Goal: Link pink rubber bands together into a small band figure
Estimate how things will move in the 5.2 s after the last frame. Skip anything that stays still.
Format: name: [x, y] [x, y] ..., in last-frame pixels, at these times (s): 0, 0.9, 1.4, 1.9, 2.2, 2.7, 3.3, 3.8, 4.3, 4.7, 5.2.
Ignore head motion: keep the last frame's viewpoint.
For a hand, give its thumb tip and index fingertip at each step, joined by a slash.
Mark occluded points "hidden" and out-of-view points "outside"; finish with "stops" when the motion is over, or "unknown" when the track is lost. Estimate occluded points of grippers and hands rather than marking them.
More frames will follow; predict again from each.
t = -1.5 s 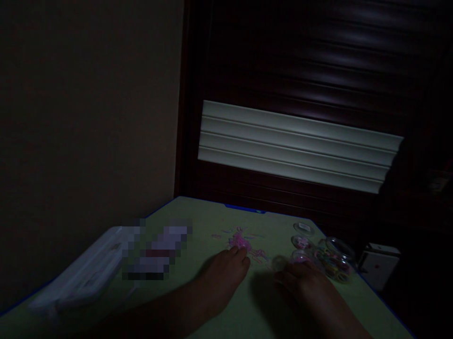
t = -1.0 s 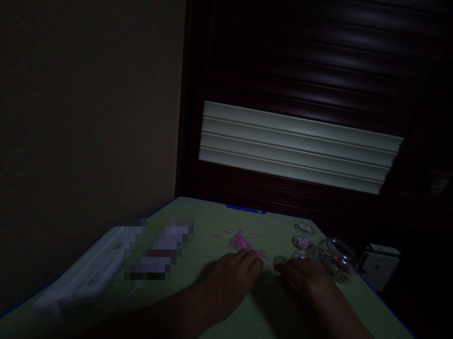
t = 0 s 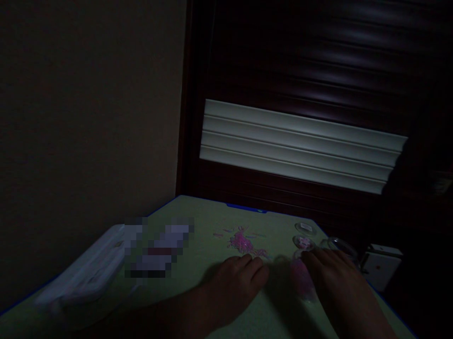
small pink band: hidden hidden hidden hidden hidden hidden hidden [259, 260] [272, 272] hidden hidden
left hand: [256, 278]/[264, 277] [254, 277]/[262, 278] [241, 254]/[246, 255] [245, 259]/[244, 259] [246, 256]/[243, 259] [241, 253]/[242, 259] [251, 262]/[255, 263] [254, 266]/[261, 264] [261, 277]/[265, 277] [260, 274]/[263, 274] [258, 271]/[262, 270]
right hand: [320, 269]/[300, 260] [311, 273]/[295, 273] [286, 280]/[283, 291] [285, 282]/[280, 291] [284, 281]/[281, 292] [284, 282]/[281, 292] [285, 279]/[280, 290] [285, 278]/[277, 283] [286, 281]/[279, 288] [293, 273]/[287, 282] [308, 272]/[294, 271]

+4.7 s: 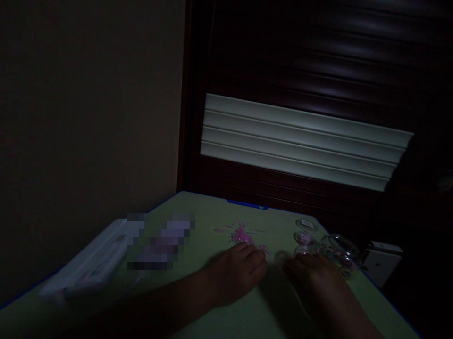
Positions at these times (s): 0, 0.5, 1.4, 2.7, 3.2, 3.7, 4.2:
right hand: [294, 269]/[288, 277] [309, 268]/[295, 267] [328, 266]/[311, 262] [291, 274]/[283, 282] [293, 272]/[285, 283] [324, 266]/[305, 258] [328, 266]/[310, 264]

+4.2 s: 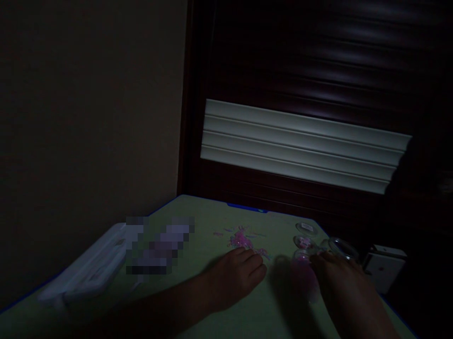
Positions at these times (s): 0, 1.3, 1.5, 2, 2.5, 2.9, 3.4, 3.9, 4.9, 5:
left hand: [259, 273]/[261, 273] [271, 282]/[271, 284] [273, 279]/[272, 282] [270, 274]/[271, 280] [270, 275]/[273, 283] [273, 285]/[276, 286] [270, 281]/[276, 281] [262, 265]/[274, 263] [270, 273]/[280, 271] [270, 271]/[280, 271]
right hand: [327, 271]/[309, 268] [324, 270]/[303, 265] [321, 270]/[302, 264] [319, 272]/[302, 269] [319, 270]/[301, 268] [318, 271]/[301, 267] [318, 270]/[301, 268] [303, 266]/[290, 265] [308, 271]/[296, 280] [309, 272]/[296, 279]

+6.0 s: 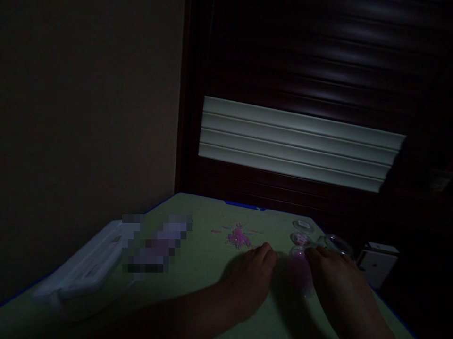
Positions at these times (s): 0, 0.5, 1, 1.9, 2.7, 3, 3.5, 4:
left hand: [268, 266]/[275, 268] [267, 263]/[271, 269] [261, 262]/[266, 267] [259, 266]/[266, 267] [265, 266]/[274, 264] [262, 267]/[274, 266] stops
right hand: [323, 266]/[306, 258] [319, 266]/[302, 260] [318, 268]/[300, 262] [313, 266]/[298, 264] [289, 269]/[285, 273] [297, 271]/[286, 278] [299, 268]/[288, 273] [314, 261]/[301, 256]

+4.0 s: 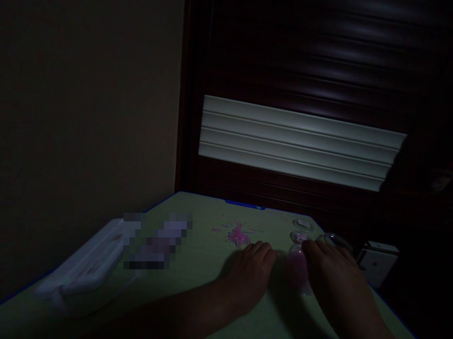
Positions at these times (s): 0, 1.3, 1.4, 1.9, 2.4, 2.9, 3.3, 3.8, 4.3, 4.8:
small pink band: hidden hidden hidden hidden hidden hidden hidden [264, 258] [273, 264] [272, 264]
left hand: [267, 264]/[274, 266] [267, 263]/[274, 265] [262, 260]/[268, 263] [243, 255]/[250, 258] [250, 265]/[254, 264] [249, 265]/[255, 264] [244, 258]/[256, 253] [259, 266]/[265, 263] [266, 274]/[268, 276] [267, 276]/[268, 277]
right hand: [314, 259]/[301, 254] [308, 258]/[295, 257] [299, 257]/[289, 256] [293, 256]/[287, 255] [290, 258]/[287, 263] [290, 259]/[287, 266] [290, 258]/[287, 264] [284, 263]/[278, 268] [283, 267]/[277, 274] [285, 269]/[277, 276]

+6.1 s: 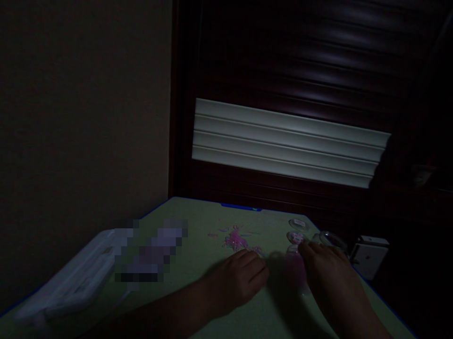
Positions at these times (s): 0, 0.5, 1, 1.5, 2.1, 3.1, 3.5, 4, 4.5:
small pink band: hidden hidden hidden hidden hidden hidden [247, 259] [266, 264] [270, 265]
left hand: [263, 278]/[266, 276] [262, 277]/[265, 276] [248, 262]/[255, 260] [253, 262]/[257, 262] [255, 264]/[255, 267] [255, 260]/[261, 262] [258, 255]/[262, 259] [265, 259]/[264, 262] [270, 260]/[266, 265]
right hand: [314, 262]/[298, 254] [315, 262]/[299, 252] [300, 262]/[291, 268] [301, 260]/[291, 264] [299, 262]/[291, 267] [296, 261]/[290, 267] [286, 264]/[281, 272] [278, 277]/[271, 274] [281, 267]/[276, 274]

